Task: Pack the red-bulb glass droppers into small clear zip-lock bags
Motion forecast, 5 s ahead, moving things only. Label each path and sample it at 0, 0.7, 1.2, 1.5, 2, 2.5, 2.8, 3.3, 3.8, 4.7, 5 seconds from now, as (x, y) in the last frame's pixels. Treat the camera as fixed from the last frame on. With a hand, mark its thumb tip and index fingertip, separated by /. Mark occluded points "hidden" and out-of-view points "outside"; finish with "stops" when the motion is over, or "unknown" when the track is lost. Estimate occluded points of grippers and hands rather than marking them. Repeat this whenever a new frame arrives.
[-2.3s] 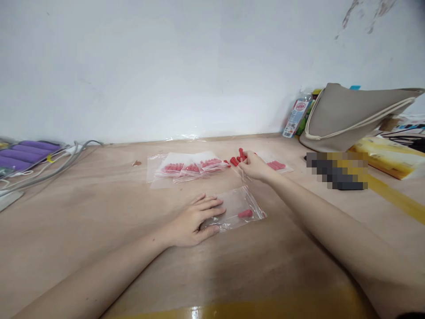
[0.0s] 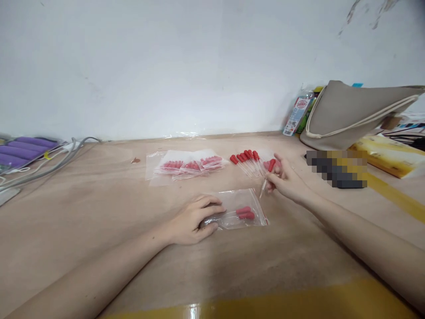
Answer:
red-bulb glass dropper: (268, 177) (251, 196) (236, 201) (235, 205) (235, 205) (235, 205) (235, 205) hidden hidden hidden hidden
red-bulb glass dropper: hidden hidden hidden hidden (238, 165) (268, 175) (264, 180) (241, 199) (234, 195) (233, 201) (233, 201)
left hand: (215, 224)/(229, 211) (218, 223)/(228, 203) (218, 223)/(229, 202) (218, 223)/(229, 206) (218, 224)/(229, 207) (218, 223)/(228, 207) (218, 223)/(229, 205) (218, 223)/(229, 201) (218, 222)/(229, 202) (218, 222)/(223, 202) unknown
right hand: (263, 173)/(270, 155) (258, 197)/(259, 193) (250, 199)/(242, 198) (258, 190)/(255, 191) (235, 165)/(237, 166) (261, 173)/(267, 157) (260, 176)/(268, 166) (252, 198)/(250, 197) (245, 191)/(243, 192) (245, 166)/(244, 167) (234, 160)/(239, 161)

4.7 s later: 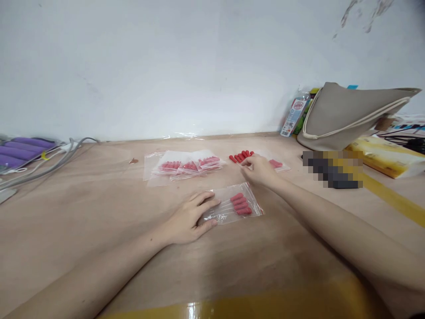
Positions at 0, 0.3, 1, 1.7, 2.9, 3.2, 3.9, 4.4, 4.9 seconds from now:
clear zip-lock bag: (232, 204) (232, 204) (233, 204) (233, 204) (239, 204) (251, 164) (214, 163) (218, 161) (218, 161)
clear zip-lock bag: (153, 165) (153, 165) (153, 165) (153, 165) (153, 165) (153, 165) (158, 162) (231, 204) (224, 202)
red-bulb glass dropper: (236, 165) (236, 164) (260, 178) (237, 194) (233, 193) hidden hidden hidden hidden
red-bulb glass dropper: hidden hidden hidden hidden hidden hidden (257, 163) (258, 161) (254, 152)
right hand: (243, 167)/(242, 167) (232, 160)/(237, 161) (263, 172)/(270, 168) (246, 193)/(243, 191) (246, 190)/(244, 192) (268, 158)/(263, 158) (227, 163)/(225, 175) (252, 161)/(255, 163) (250, 155)/(252, 159)

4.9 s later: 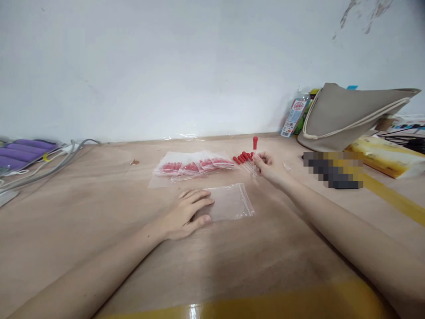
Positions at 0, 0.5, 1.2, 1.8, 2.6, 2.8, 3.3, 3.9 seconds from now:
red-bulb glass dropper: (254, 153) (258, 176) (243, 194) (236, 198) (235, 206) stops
right hand: (251, 156)/(253, 160) (251, 177)/(265, 160) (252, 196)/(255, 188) (245, 199)/(249, 195) (251, 203)/(242, 206) (250, 199)/(243, 200) (247, 166)/(246, 169) (248, 168)/(246, 157)

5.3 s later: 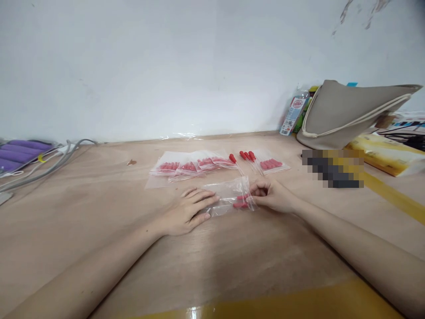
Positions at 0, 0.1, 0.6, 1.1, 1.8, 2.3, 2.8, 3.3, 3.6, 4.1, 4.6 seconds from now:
red-bulb glass dropper: hidden hidden (256, 162) (256, 160) (264, 182) (267, 178) (263, 178) (240, 194) (232, 195) stops
right hand: (246, 199)/(249, 199) (244, 199)/(247, 202) (257, 172)/(258, 173) (250, 164)/(250, 158) (261, 176)/(271, 166) (266, 172)/(277, 167) (268, 170)/(276, 170) (248, 195)/(249, 192) (243, 191)/(243, 193) (256, 164)/(256, 162) (246, 165)/(253, 160)

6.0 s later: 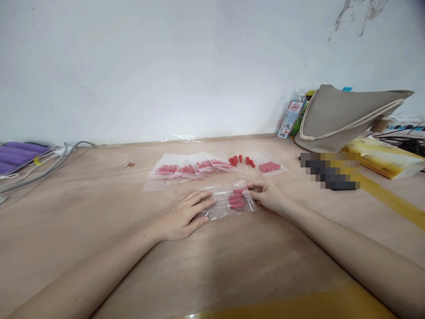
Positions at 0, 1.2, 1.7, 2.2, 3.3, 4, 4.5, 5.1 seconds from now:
clear zip-lock bag: (228, 200) (228, 202) (226, 203) (225, 204) (226, 201) (227, 204) (259, 162) (262, 163)
red-bulb glass dropper: (256, 169) (256, 169) (258, 167) (255, 182) (230, 194) (227, 197) hidden hidden
left hand: (207, 218)/(217, 201) (207, 220)/(217, 200) (208, 220)/(217, 201) (208, 219)/(217, 200) (208, 219)/(218, 199) (207, 218)/(218, 200) (187, 189)/(185, 188) (148, 173)/(141, 178)
right hand: (242, 193)/(243, 192) (255, 170)/(256, 168) (254, 160)/(256, 154) (261, 175)/(268, 172) (240, 190)/(240, 192) (239, 195)/(242, 197) (275, 156)/(275, 156) (275, 167)/(284, 161)

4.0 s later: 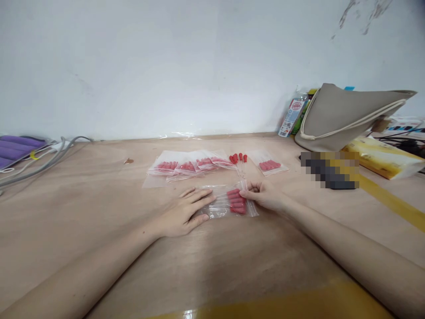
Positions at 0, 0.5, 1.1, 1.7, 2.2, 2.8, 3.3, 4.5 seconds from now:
clear zip-lock bag: (228, 200) (261, 159) stops
clear zip-lock bag: (156, 180) (156, 180) (156, 179) (219, 204) (221, 202) stops
red-bulb glass dropper: hidden hidden (245, 164) (245, 164) (242, 163) (260, 178) (260, 177) (238, 197)
left hand: (207, 216)/(218, 197) (186, 186)/(185, 185) (147, 169)/(140, 175) (198, 227)/(211, 228) (207, 222)/(220, 211) (208, 224)/(221, 210) (208, 224)/(221, 211) (209, 225)/(223, 205)
right hand: (239, 193)/(242, 195) (276, 154)/(275, 154) (275, 165)/(284, 160) (255, 165)/(253, 166) (240, 162)/(246, 153) (260, 172)/(269, 164) (259, 172)/(269, 163) (246, 200)/(250, 192)

